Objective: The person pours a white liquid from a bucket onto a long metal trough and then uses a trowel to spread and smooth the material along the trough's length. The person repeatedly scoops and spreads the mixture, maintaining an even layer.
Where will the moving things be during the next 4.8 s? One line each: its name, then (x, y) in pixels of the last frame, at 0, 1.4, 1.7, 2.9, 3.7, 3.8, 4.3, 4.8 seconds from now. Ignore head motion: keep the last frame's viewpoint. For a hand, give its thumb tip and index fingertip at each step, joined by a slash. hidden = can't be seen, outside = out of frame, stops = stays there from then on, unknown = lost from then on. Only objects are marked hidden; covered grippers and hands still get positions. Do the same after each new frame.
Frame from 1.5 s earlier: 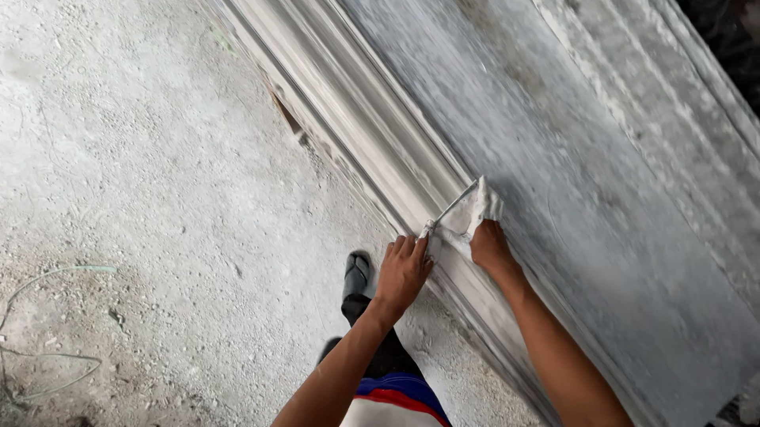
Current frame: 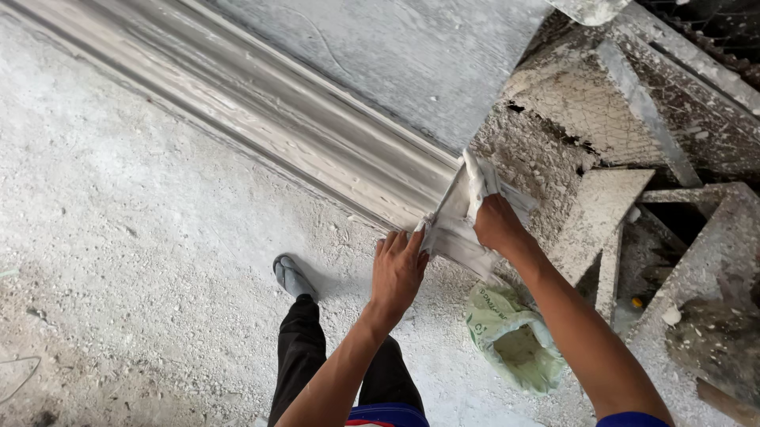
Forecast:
flat metal profile scraper: (446, 199) (588, 264) (610, 164) (237, 25) outside outside outside outside
left hand: (426, 255)/(421, 225) (555, 305)/(552, 283) (572, 240)/(573, 215) (272, 93)/(262, 79) outside outside outside outside
right hand: (471, 210)/(471, 149) (557, 251)/(532, 237) (615, 183)/(582, 173) (448, 111)/(449, 126) outside outside outside outside

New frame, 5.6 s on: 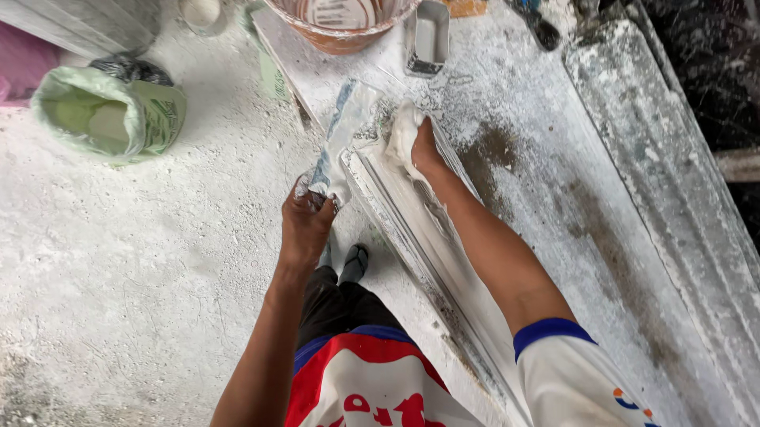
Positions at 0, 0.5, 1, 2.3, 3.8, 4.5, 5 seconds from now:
flat metal profile scraper: (338, 140) (361, 126) (377, 131) (386, 125) (419, 104) (417, 131) (379, 128)
left hand: (335, 205)/(332, 184) (338, 183)/(338, 156) (350, 175)/(351, 153) (356, 174)/(346, 143) (379, 150)/(389, 109) (385, 169)/(384, 143) (349, 163)/(345, 135)
right hand: (408, 109)/(403, 125) (442, 138)/(435, 154) (422, 211)/(417, 192) (463, 123)/(448, 121) (405, 139)/(421, 108) (411, 171)/(410, 163) (424, 172)/(424, 165)

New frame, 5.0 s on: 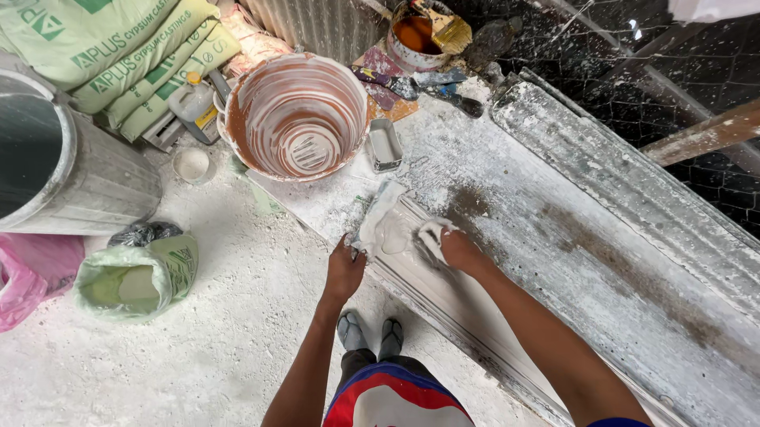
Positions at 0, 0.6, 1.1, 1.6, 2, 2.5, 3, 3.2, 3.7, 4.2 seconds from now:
flat metal profile scraper: (376, 216) (380, 221) (386, 221) (389, 228) (394, 236) (393, 234) (389, 234) (395, 239) (395, 239) (398, 247)
left hand: (362, 253)/(351, 231) (369, 256)/(360, 235) (373, 263)/(367, 243) (373, 266)/(368, 248) (378, 273)/(370, 256) (375, 267)/(370, 250) (372, 266)/(366, 249) (375, 270)/(371, 253) (376, 269)/(371, 253) (380, 276)/(377, 259)
right hand: (426, 237)/(423, 230) (392, 231)/(399, 219) (397, 221)/(407, 192) (398, 227)/(404, 199) (407, 230)/(412, 204) (408, 221)/(404, 208) (405, 226)/(401, 208) (405, 231)/(403, 213) (408, 236)/(407, 217) (413, 241)/(413, 220)

